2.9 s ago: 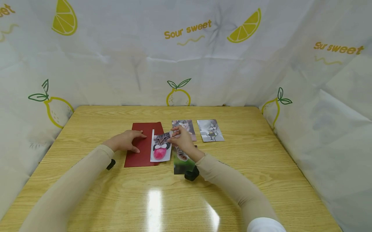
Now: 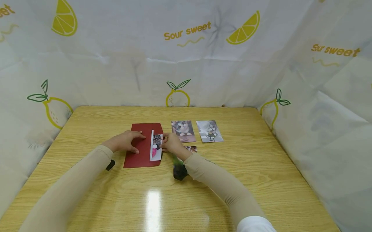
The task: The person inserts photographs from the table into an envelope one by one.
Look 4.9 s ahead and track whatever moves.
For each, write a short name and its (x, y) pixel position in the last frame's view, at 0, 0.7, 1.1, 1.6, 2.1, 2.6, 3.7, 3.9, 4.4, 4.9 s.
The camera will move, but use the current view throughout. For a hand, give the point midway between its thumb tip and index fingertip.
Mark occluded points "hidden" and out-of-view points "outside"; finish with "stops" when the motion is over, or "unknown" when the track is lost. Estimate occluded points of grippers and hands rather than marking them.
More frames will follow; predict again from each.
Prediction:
right hand: (165, 140) (164, 138) (163, 139) (161, 140) (161, 138) (160, 138) (158, 139) (157, 139) (157, 139) (163, 134)

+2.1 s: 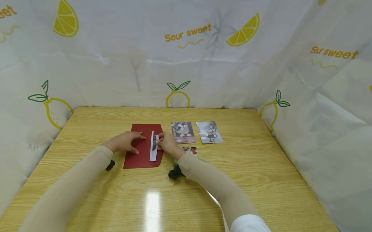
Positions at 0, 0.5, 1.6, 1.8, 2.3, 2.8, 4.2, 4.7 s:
photo of a tiger on green background: (189, 151) (189, 151) (189, 151) (189, 151) (189, 151) (189, 151) (189, 151) (184, 162)
right hand: (161, 139) (160, 138) (158, 140) (157, 140) (157, 140) (164, 135) (202, 149) (199, 152)

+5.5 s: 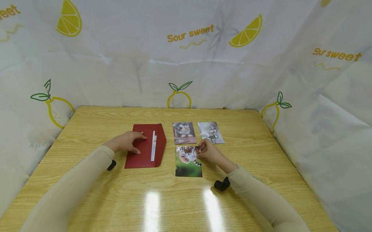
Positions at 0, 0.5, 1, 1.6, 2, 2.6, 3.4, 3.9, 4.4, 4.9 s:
photo of a tiger on green background: (188, 161) (189, 156) (179, 148) (167, 143) (166, 144) (169, 146) (163, 150) stops
right hand: (202, 152) (203, 145) (195, 137) (184, 133) (183, 134) (181, 135) (173, 139) (171, 139) stops

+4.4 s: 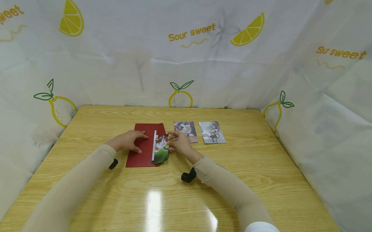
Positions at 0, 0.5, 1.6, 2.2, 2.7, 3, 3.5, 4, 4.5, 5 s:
right hand: (171, 138) (171, 138) (169, 140) (170, 138) (168, 139) (168, 141) (169, 141) (166, 141) (165, 141) (164, 144)

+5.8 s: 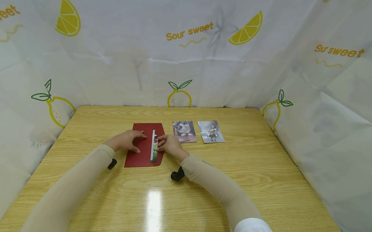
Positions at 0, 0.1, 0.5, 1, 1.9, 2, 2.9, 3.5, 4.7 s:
right hand: (161, 145) (160, 145) (160, 145) (159, 145) (159, 147) (159, 147) (159, 148) (158, 148) (193, 134)

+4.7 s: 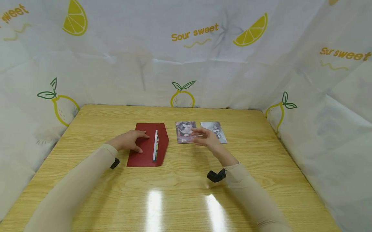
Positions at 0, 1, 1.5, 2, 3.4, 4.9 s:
gray photo of a cartoon animal: (215, 131) (215, 131) (213, 133) (213, 132) (193, 128) (170, 143)
right hand: (196, 135) (229, 136) (226, 138) (227, 139) (207, 135) (181, 149)

